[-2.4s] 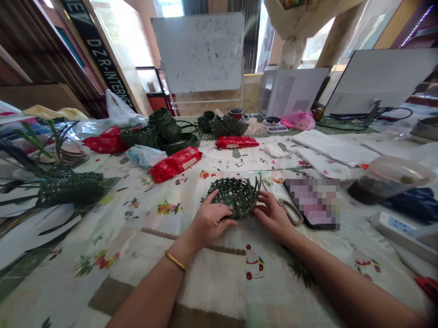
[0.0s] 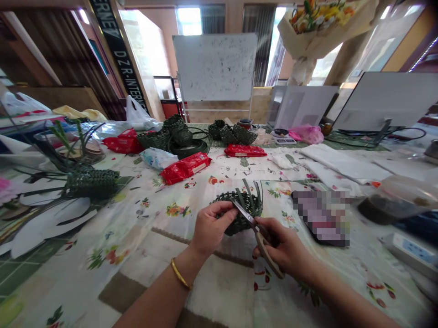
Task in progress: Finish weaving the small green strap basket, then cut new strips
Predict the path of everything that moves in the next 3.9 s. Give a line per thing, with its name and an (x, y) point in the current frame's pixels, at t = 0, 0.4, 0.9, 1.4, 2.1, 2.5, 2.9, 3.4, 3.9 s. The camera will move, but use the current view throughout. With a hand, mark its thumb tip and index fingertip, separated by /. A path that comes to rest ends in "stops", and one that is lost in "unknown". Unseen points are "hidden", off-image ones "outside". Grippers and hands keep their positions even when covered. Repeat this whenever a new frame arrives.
small green woven strap basket: (237, 211) (239, 211) (242, 212) (244, 211) (223, 218) (222, 217) (224, 218) (224, 219) (217, 213)
scissors with beige handles: (259, 235) (258, 235) (264, 241) (270, 236) (278, 246) (280, 249) (281, 249) (282, 251) (276, 211)
left hand: (236, 211)/(237, 208) (239, 212)/(240, 209) (241, 213)/(240, 210) (246, 220)/(246, 220) (227, 218)/(231, 221) (229, 220)/(230, 224) (229, 221)/(230, 227) (229, 222)/(230, 230) (218, 200)/(220, 199)
right hand: (254, 249)/(254, 225) (257, 242)/(252, 227) (255, 253)/(256, 233) (261, 236)/(264, 224) (273, 262)/(260, 240) (275, 264)/(261, 241) (276, 267)/(262, 244) (277, 268)/(263, 245) (271, 216)/(272, 206)

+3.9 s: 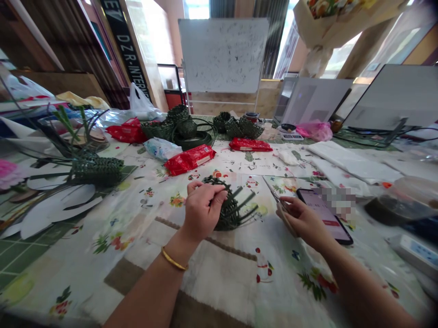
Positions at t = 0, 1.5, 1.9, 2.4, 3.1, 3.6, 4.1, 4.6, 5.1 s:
small green woven strap basket: (223, 205) (243, 204) (241, 214) (245, 221) stops
left hand: (224, 192)/(226, 192) (234, 194)/(222, 190) (243, 209)/(236, 187) (248, 217)/(242, 201) (248, 223)/(244, 205) (247, 220)/(245, 205) stops
right hand: (277, 212)/(277, 201) (271, 219)/(266, 209) (276, 217)/(268, 220) (263, 218)/(265, 223) (260, 225)/(266, 224) (259, 226)/(264, 228) (257, 224)/(264, 224) (261, 225)/(271, 227) (260, 227)/(268, 227)

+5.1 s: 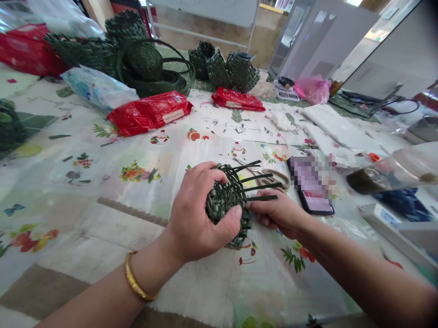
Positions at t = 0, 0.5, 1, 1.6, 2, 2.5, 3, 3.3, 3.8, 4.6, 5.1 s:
small green woven strap basket: (227, 204) (226, 204) (227, 203) (225, 205) (224, 203) (219, 205) (214, 204) (215, 204) (214, 206) (218, 202) (222, 200)
left hand: (231, 206)/(226, 184) (231, 205)/(226, 183) (234, 207)/(232, 183) (226, 206)/(225, 181) (223, 205)/(224, 183) (218, 204)/(221, 180) (208, 201)/(212, 176) (211, 203)/(214, 177) (212, 209)/(216, 180) (220, 205)/(220, 175) (227, 204)/(225, 174)
right hand: (245, 205)/(255, 205) (247, 207)/(257, 207) (245, 208)/(255, 209) (249, 206)/(259, 210) (246, 208)/(251, 212) (241, 210)/(247, 211) (245, 206)/(256, 215) (246, 209)/(254, 213) (239, 207)/(251, 215) (244, 204)/(250, 207) (247, 203)/(241, 201)

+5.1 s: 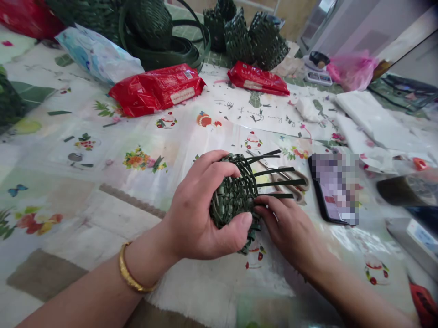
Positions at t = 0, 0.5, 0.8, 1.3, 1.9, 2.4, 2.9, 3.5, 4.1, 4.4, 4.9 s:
small green woven strap basket: (234, 201) (236, 202) (235, 203) (230, 201) (229, 206) (231, 206) (231, 206) (231, 213) (236, 213) (234, 216) (233, 217)
left hand: (243, 214)/(244, 177) (246, 217)/(249, 179) (242, 217)/(246, 181) (226, 210)/(230, 175) (222, 215)/(227, 181) (231, 224)/(238, 185) (227, 218)/(235, 182) (227, 222)/(233, 183) (230, 227)/(239, 192) (228, 226)/(238, 189) (224, 219)/(235, 186)
right hand: (261, 206)/(253, 201) (260, 206)/(256, 207) (261, 206)/(256, 207) (266, 208)/(263, 202) (263, 212)/(263, 218) (258, 210)/(257, 213) (253, 213)/(254, 215) (268, 224)/(262, 234) (256, 220)/(256, 230) (265, 219)/(257, 231) (258, 219)/(274, 234)

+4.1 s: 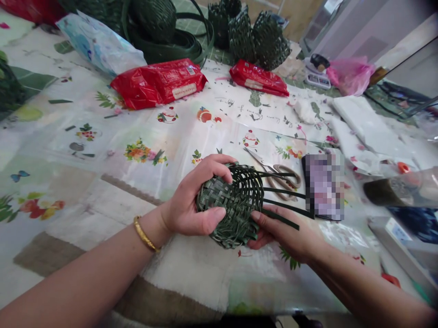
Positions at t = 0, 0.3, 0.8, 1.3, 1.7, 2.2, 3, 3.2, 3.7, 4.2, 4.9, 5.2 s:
small green woven strap basket: (231, 204) (229, 206) (228, 207) (230, 194) (223, 187) (225, 185) (228, 201) (234, 192) (245, 171) (247, 169) (238, 168) (249, 188)
left hand: (225, 215)/(235, 185) (223, 214)/(234, 182) (220, 208)/(231, 179) (216, 194)/(220, 165) (208, 179)/(210, 156) (205, 169)/(205, 138) (199, 210)/(205, 182) (233, 234)/(233, 219) (224, 197)/(224, 195) (225, 191)/(223, 188) (206, 166)/(209, 159) (215, 183)/(216, 174)
right hand: (250, 212)/(248, 222) (257, 211)/(250, 222) (251, 212)/(265, 226) (251, 207)/(267, 228) (248, 195)/(256, 220) (240, 199)/(256, 221) (258, 205)/(260, 190) (250, 210)/(251, 196) (255, 197)/(256, 198) (256, 196)/(255, 191) (268, 183)/(269, 173) (276, 212)/(279, 159)

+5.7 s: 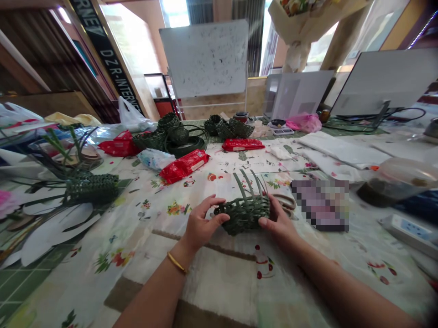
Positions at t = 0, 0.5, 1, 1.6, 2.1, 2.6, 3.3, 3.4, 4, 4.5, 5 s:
small green woven strap basket: (243, 214) (242, 217) (240, 216) (241, 217) (242, 213) (243, 214) (243, 210) (242, 207) (237, 207) (238, 207) (229, 204)
black smartphone: (319, 204) (319, 204) (319, 204) (319, 204) (319, 204) (319, 204) (319, 204) (319, 204) (319, 204) (316, 204) (313, 183)
left hand: (226, 213)/(224, 201) (221, 221)/(228, 208) (218, 220)/(227, 206) (220, 222)/(227, 207) (216, 217)/(227, 199) (216, 216)/(228, 201) (217, 213)/(226, 203) (215, 213)/(225, 203) (226, 223)/(229, 212) (230, 223)/(230, 215) (223, 211)/(223, 211)
right hand: (260, 217)/(261, 192) (261, 220)/(259, 192) (259, 222)/(260, 192) (259, 224)/(260, 193) (256, 225)/(261, 193) (256, 226)/(263, 192) (251, 227)/(260, 189) (250, 229)/(259, 188) (288, 220)/(284, 207) (315, 218)/(336, 198) (306, 198)/(312, 189)

